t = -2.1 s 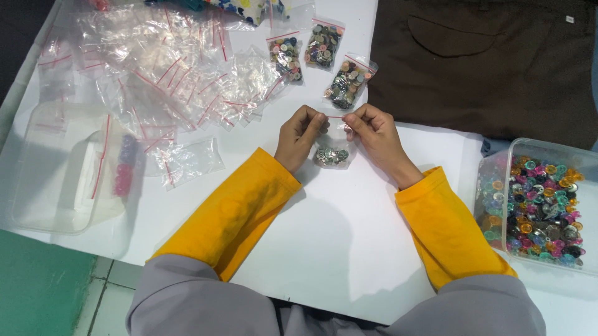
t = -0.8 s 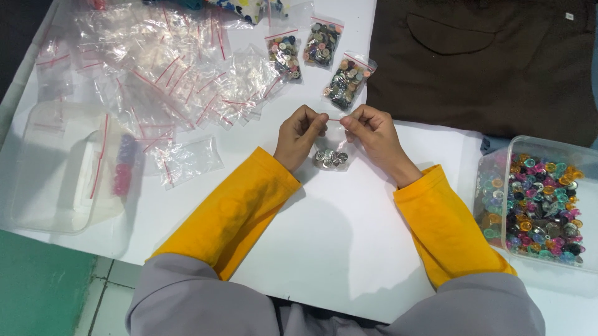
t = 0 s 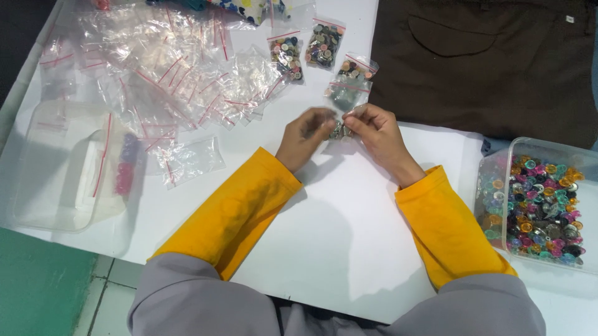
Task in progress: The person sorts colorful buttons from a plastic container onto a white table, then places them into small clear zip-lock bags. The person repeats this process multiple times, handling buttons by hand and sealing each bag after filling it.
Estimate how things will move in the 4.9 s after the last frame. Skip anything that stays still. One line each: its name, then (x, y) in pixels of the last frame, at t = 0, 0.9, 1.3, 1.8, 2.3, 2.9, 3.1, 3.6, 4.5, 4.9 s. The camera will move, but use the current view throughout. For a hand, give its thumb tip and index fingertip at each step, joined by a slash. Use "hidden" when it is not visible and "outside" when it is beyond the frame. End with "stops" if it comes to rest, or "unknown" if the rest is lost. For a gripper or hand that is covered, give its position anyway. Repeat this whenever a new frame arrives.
small zip-lock bag of silver buttons: (343, 116) (306, 119) (135, 153) (76, 195) (85, 178) (118, 195) stops
left hand: (335, 122)/(334, 113) (297, 133)/(294, 128) (86, 184)/(69, 182) (34, 230)/(15, 234) (39, 208)/(25, 215) (67, 229)/(62, 228) (74, 231)/(64, 227) (160, 219)/(152, 214) (310, 176)/(307, 166) (386, 185)/(396, 168)
right hand: (343, 118)/(343, 117) (304, 132)/(301, 126) (89, 164)/(81, 154) (18, 199)/(7, 205) (27, 174)/(19, 183) (85, 205)/(81, 208) (75, 210)/(66, 209) (156, 198)/(144, 193) (345, 180)/(344, 167) (422, 200)/(422, 185)

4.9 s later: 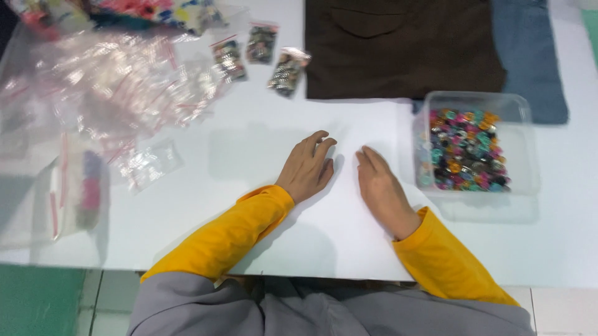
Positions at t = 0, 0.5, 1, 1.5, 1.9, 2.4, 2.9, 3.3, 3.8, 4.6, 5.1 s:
left hand: (328, 160)/(333, 143) (451, 173)/(475, 134) (433, 165)/(444, 132) (450, 149)/(462, 127) (457, 128)/(486, 112) (457, 147)/(466, 138) (445, 148)/(453, 134) (452, 141)/(461, 133) (444, 140)/(454, 136) (472, 124)/(481, 114) (467, 119)/(477, 111)
right hand: (358, 166)/(356, 153) (469, 176)/(492, 120) (445, 182)/(456, 130) (461, 159)/(463, 124) (476, 138)/(476, 115) (494, 125)/(491, 114) (466, 153)/(469, 137) (477, 137)/(473, 128) (472, 145)/(470, 135) (481, 126)/(484, 113) (475, 134)/(466, 132)

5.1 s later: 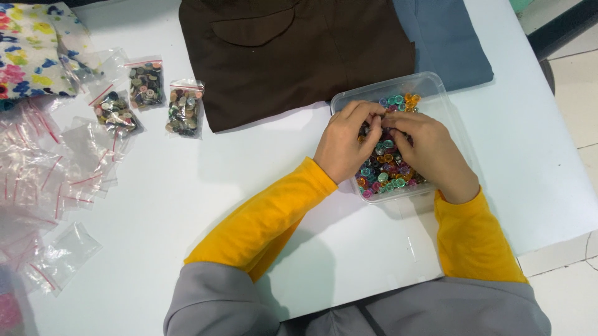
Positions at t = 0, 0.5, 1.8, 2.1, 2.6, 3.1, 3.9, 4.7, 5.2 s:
left hand: (377, 120)/(384, 111) (377, 119)/(386, 110) (246, 176)/(246, 170) (248, 179)/(246, 175) (246, 176)/(244, 169) (249, 179)/(243, 167) (357, 130)/(361, 120) (357, 122)/(360, 120) (347, 126)/(342, 113)
right hand: (393, 131)/(385, 130) (397, 121)/(389, 111) (257, 171)/(257, 167) (257, 171)/(255, 166) (257, 172)/(254, 167) (258, 173)/(255, 165) (377, 125)/(373, 110) (383, 116)/(375, 108) (363, 126)/(365, 108)

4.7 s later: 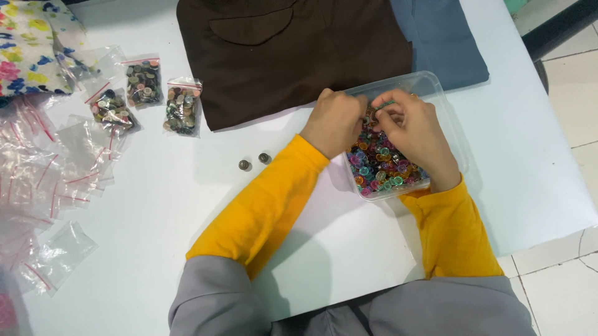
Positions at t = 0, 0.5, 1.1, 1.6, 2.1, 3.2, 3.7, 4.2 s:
dark round metallic button: hidden hidden hidden hidden (283, 146) (187, 177) stops
dark round metallic button: hidden (367, 113) (364, 114) (345, 131) (321, 153) (211, 172) stops
left hand: (355, 120)/(358, 118) (345, 123)/(340, 110) (345, 126)/(353, 122) (349, 119)/(352, 119) (283, 153)/(284, 143) (193, 184)/(187, 171) stops
right hand: (380, 114)/(373, 106) (362, 124)/(363, 106) (361, 123)/(360, 108) (368, 125)/(367, 114) (314, 154)/(316, 144) (211, 177)/(208, 167) (227, 178)/(225, 161) (232, 171)/(231, 167)

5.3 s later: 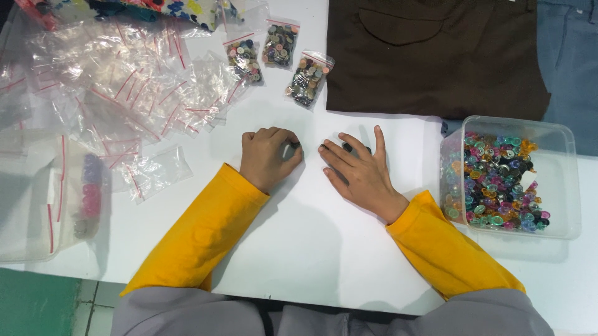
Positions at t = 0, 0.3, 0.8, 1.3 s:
right hand: (324, 168)/(320, 151) (336, 160)/(335, 144) (347, 151)/(347, 149) (322, 155)/(319, 151)

